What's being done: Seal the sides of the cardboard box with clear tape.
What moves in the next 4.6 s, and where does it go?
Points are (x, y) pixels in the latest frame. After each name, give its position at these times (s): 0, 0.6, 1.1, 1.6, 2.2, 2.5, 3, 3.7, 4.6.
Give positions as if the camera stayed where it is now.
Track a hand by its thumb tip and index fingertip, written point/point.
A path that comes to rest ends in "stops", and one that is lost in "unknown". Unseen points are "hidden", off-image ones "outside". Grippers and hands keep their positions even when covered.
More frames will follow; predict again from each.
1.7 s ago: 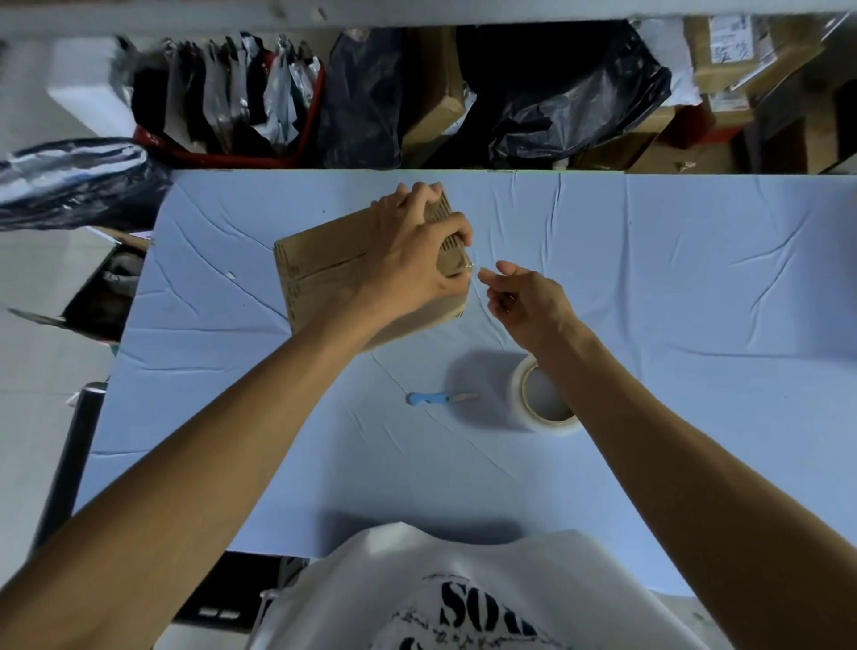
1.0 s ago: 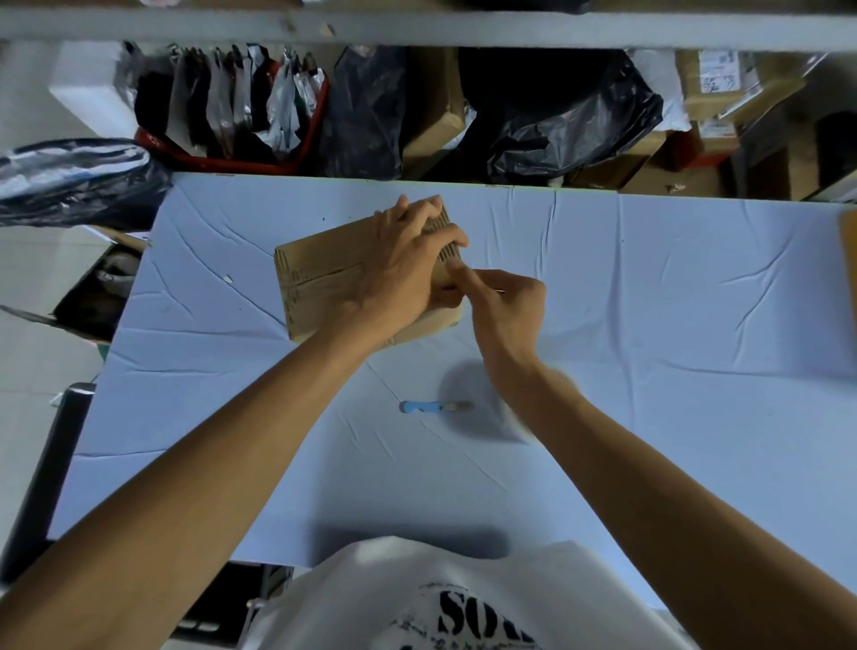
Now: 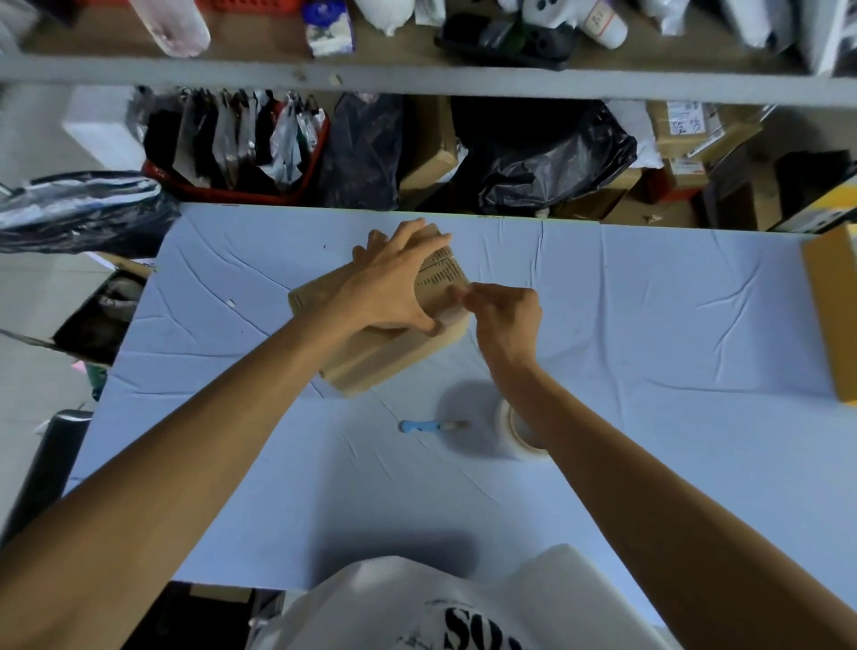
brown cardboard box: (380, 312) (391, 312) (387, 312) (411, 291) (393, 306) (355, 348) (347, 360) (350, 361) (353, 364)
left hand: (442, 328)/(447, 232) (449, 290)/(408, 218) (417, 281)/(391, 213) (378, 348)/(418, 252) (425, 351)/(419, 252) (419, 359)/(381, 279) (410, 390)/(424, 287) (414, 384)/(417, 278) (422, 387)/(442, 288)
right hand: (459, 283)/(460, 285) (388, 362)/(431, 295) (403, 391)/(441, 276) (476, 321)/(471, 267) (446, 355)/(488, 265) (440, 352)/(439, 317) (424, 376)/(434, 340) (427, 375)/(435, 341) (532, 473)/(531, 434)

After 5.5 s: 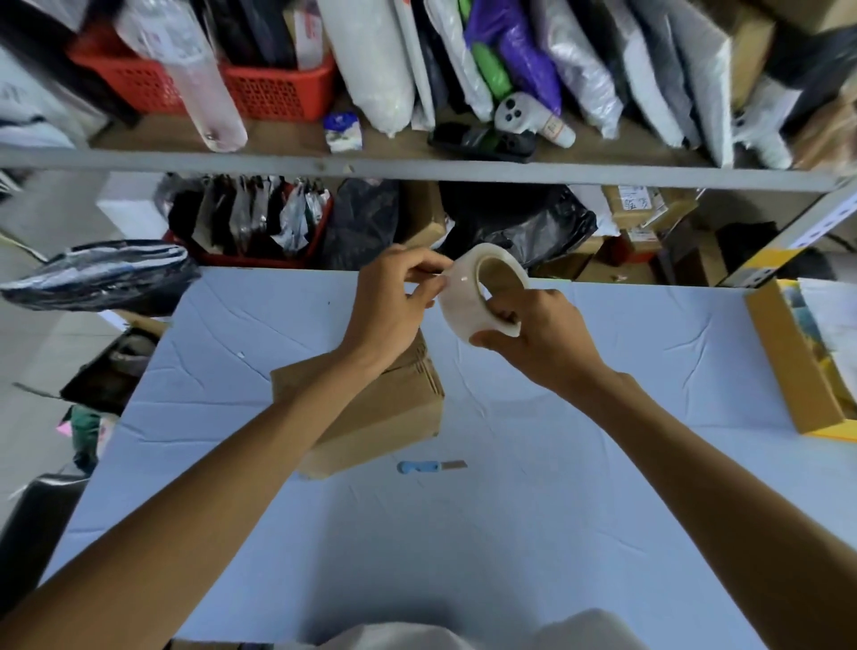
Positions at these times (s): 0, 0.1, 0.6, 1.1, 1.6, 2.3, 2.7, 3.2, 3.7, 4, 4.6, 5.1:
roll of clear tape: (482, 292) (482, 298) (475, 327) (486, 359) (514, 418) (509, 474) (476, 464) (472, 457) stops
left hand: (445, 271)/(452, 257) (443, 272)/(456, 261) (445, 303)/(446, 300) (434, 288)/(426, 290) (438, 309)/(442, 274) (426, 321)/(421, 285) (421, 320)/(422, 292) (418, 315)/(422, 290) (419, 320)/(423, 296) (419, 324)/(423, 266) (418, 326)/(423, 322) (413, 332)/(431, 338)
right hand: (475, 332)/(487, 317) (475, 335)/(485, 314) (479, 352)/(474, 323) (468, 332)/(483, 359) (473, 364)/(512, 385) (464, 404)/(491, 431) (441, 393)/(477, 418) (440, 387)/(469, 412) stops

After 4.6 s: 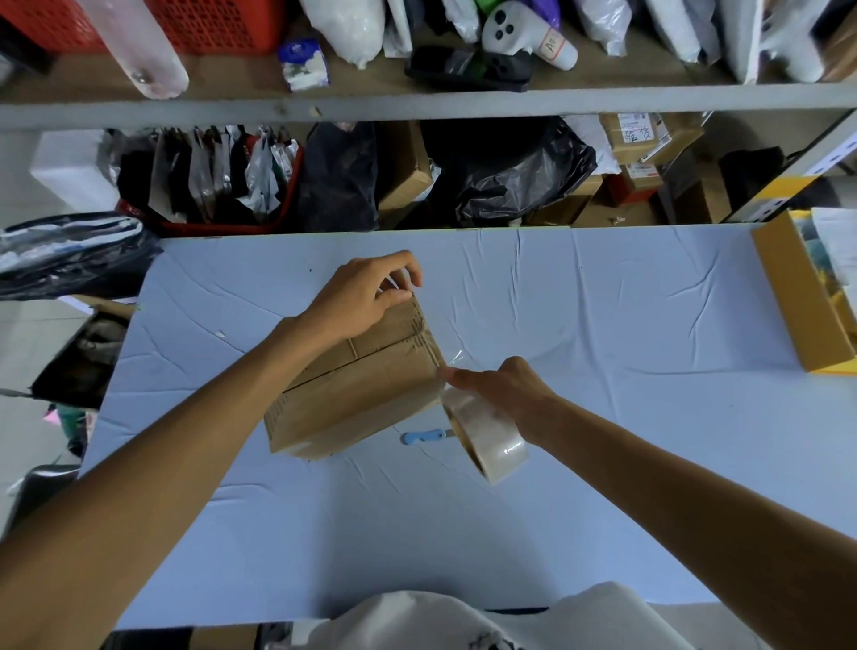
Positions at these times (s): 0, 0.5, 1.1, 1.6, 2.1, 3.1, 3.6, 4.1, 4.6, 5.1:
brown cardboard box: (354, 375) (354, 375) (350, 362) (356, 350) (358, 347) (357, 345) (356, 344) (358, 335) stops
roll of clear tape: (485, 433) (484, 432) (480, 407) (499, 411) (505, 416) (532, 427) (532, 432) (533, 437) (527, 439) (520, 429)
small blue-handled knife: (430, 436) (430, 436) (430, 436) (430, 436) (430, 436) (430, 436) (430, 436) (430, 436) (444, 438) (423, 364)
left hand: (411, 293)/(416, 288) (406, 299)/(427, 305) (416, 377)/(434, 316) (424, 347)/(447, 312) (435, 346)/(447, 312) (429, 332)/(441, 301) (431, 332)/(442, 304) (459, 396)/(460, 387) (443, 432)/(434, 428) (434, 354)/(422, 364)
right hand: (437, 363)/(469, 387) (438, 364)/(469, 387) (445, 344)/(476, 365) (457, 350)/(492, 367) (470, 376)/(506, 369) (507, 404)/(494, 384) (502, 386)/(495, 392) (493, 393)/(492, 396) (493, 398)/(487, 396) (485, 391)/(480, 390)

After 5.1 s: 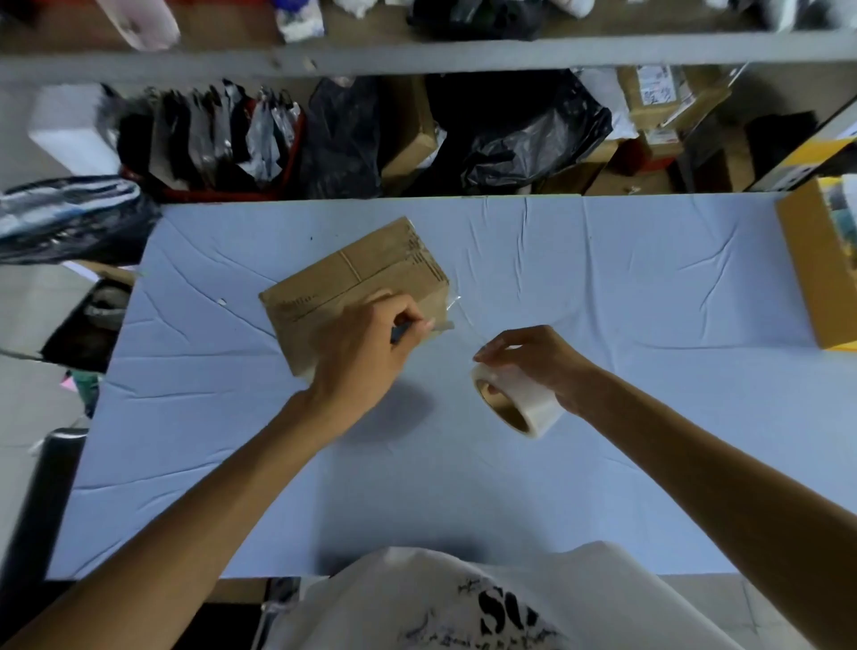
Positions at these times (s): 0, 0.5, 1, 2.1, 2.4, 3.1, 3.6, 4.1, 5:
roll of clear tape: (517, 398) (530, 393) (528, 394) (549, 409) (547, 411) (547, 405) (564, 423) (570, 417) (546, 368)
small blue-handled knife: (418, 330) (432, 302) (431, 304) (443, 312) (441, 306) (445, 312) (426, 318) (431, 326) (427, 327)
left hand: (430, 320)/(417, 330) (446, 297)/(436, 302) (445, 300)/(432, 306) (454, 310)/(440, 318) (454, 303)/(441, 311) (449, 316)/(441, 320) (439, 327)/(428, 331) stops
right hand: (483, 360)/(478, 359) (493, 354)/(484, 352) (483, 351)/(482, 357) (500, 365)/(499, 367) (500, 365)/(495, 367) (503, 364)/(490, 366) (517, 389)/(509, 389) (522, 386)/(529, 389) (506, 376)/(538, 332)

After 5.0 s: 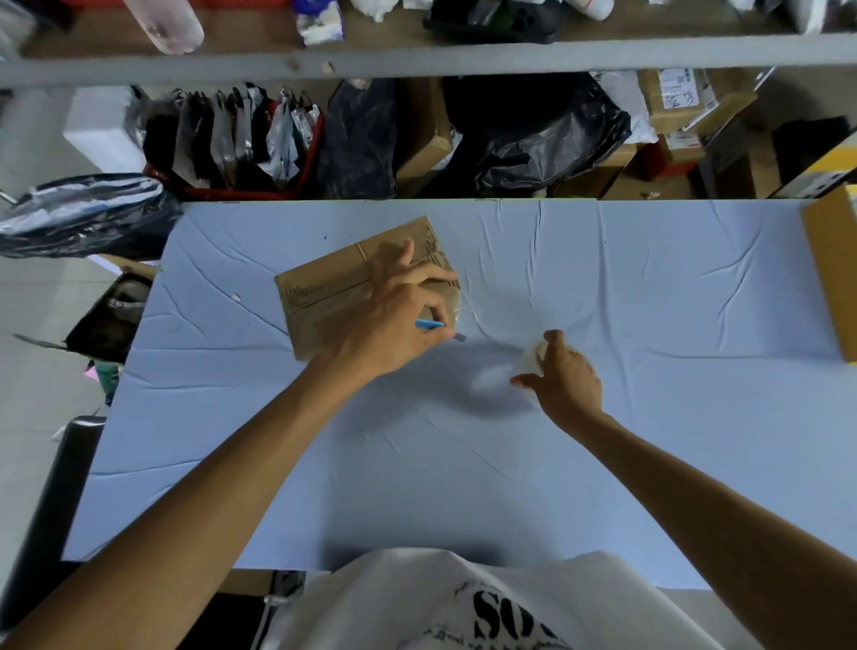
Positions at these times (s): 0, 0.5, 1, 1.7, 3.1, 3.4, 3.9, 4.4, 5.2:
brown cardboard box: (367, 295) (367, 298) (367, 298) (372, 295) (371, 294) (370, 295) (376, 302) (414, 292) (422, 290)
roll of clear tape: (553, 373) (548, 390) stops
small blue-handled knife: (434, 327) (439, 403) (434, 408) (427, 413) stops
left hand: (446, 333)/(439, 336) (458, 419)/(443, 412) (474, 396)/(459, 378) (461, 302)/(460, 274) (456, 309)/(458, 287) (457, 313)/(460, 282) (318, 283)/(295, 301) (360, 248)/(354, 267) (362, 275)/(342, 282)
right hand: (513, 380)/(548, 336) (520, 413)/(539, 349) (492, 289)/(484, 307) (461, 307)/(472, 298) (449, 285)/(452, 288) (445, 284)/(451, 291) (437, 289)/(459, 243) (469, 281)/(496, 246) (498, 246)/(514, 270)

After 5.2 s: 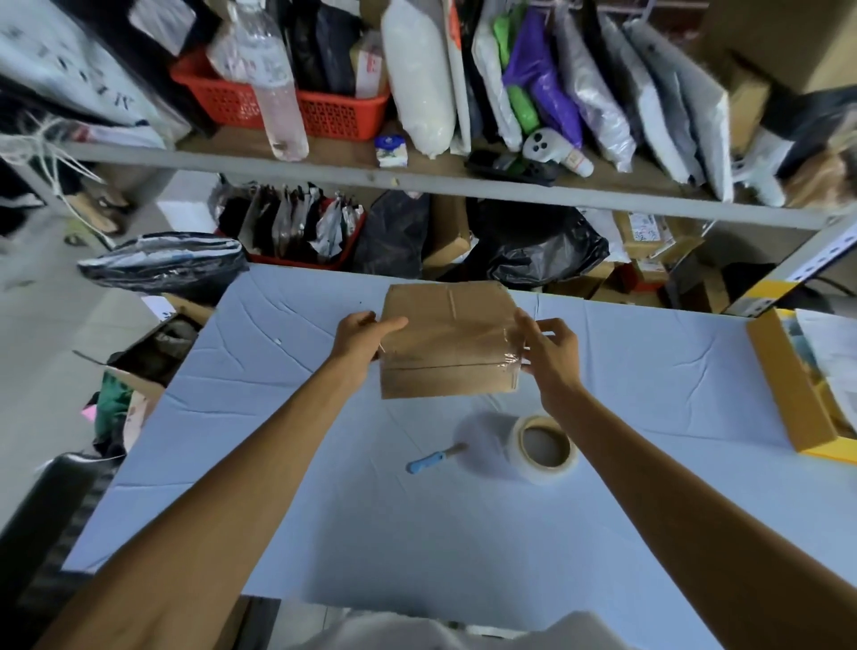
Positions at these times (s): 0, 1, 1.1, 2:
brown cardboard box: (450, 339) (456, 317) (453, 313) (458, 330)
left hand: (408, 321)/(391, 324) (405, 315)/(385, 297) (406, 317)/(387, 290) (414, 348)/(400, 321)
right hand: (514, 307)/(523, 328) (507, 328)/(524, 308) (500, 327)/(522, 312) (493, 359)/(517, 337)

